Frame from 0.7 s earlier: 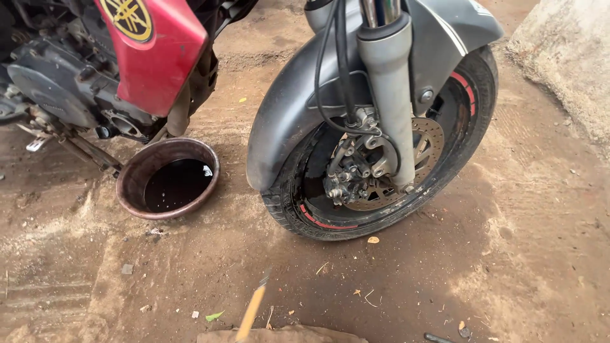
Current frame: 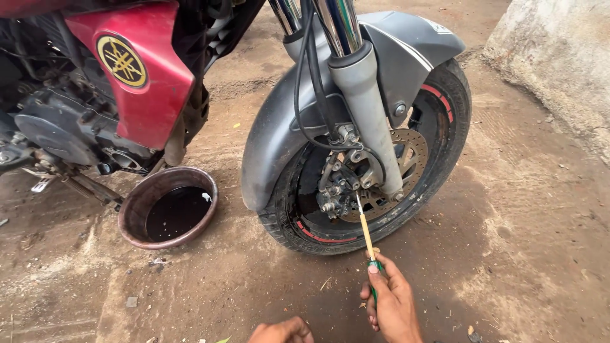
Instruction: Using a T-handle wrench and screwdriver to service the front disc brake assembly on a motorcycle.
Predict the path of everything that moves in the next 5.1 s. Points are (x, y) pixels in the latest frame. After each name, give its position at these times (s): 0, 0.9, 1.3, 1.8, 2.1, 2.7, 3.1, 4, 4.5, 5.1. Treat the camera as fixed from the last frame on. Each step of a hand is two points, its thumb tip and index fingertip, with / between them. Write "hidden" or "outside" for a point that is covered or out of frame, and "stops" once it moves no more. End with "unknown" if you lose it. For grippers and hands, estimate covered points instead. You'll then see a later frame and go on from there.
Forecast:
screwdriver with green handle and yellow shaft: (370, 250) (296, 278) (252, 294) (283, 315) (308, 321) (331, 327) (385, 262) (373, 236) (365, 230) (356, 218)
left hand: (311, 338)/(303, 341) (298, 338)/(300, 334) (228, 266)/(249, 283) (235, 283)/(259, 292) (265, 282)/(290, 298) (299, 286)/(320, 309) (311, 263)/(317, 258) (339, 207)/(317, 164) (334, 201)/(318, 154) (342, 200)/(313, 144)

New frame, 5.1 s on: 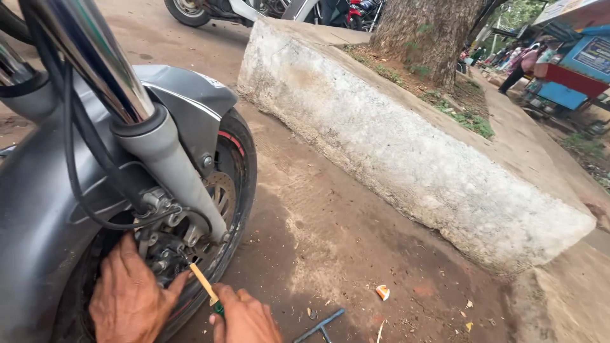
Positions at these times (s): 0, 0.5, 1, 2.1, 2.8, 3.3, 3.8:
screwdriver with green handle and yellow shaft: (207, 288) (204, 280) (225, 286) (218, 233) (212, 232) (209, 231) (203, 253)
left hand: (183, 275)/(122, 230) (185, 271)/(129, 232) (186, 274)/(132, 231) stops
right hand: (214, 321)/(215, 284) (231, 323)/(225, 279) (234, 312)/(233, 282) (219, 239)/(233, 240) (196, 243)/(202, 237) (213, 232)/(230, 229) (233, 250)/(246, 243)

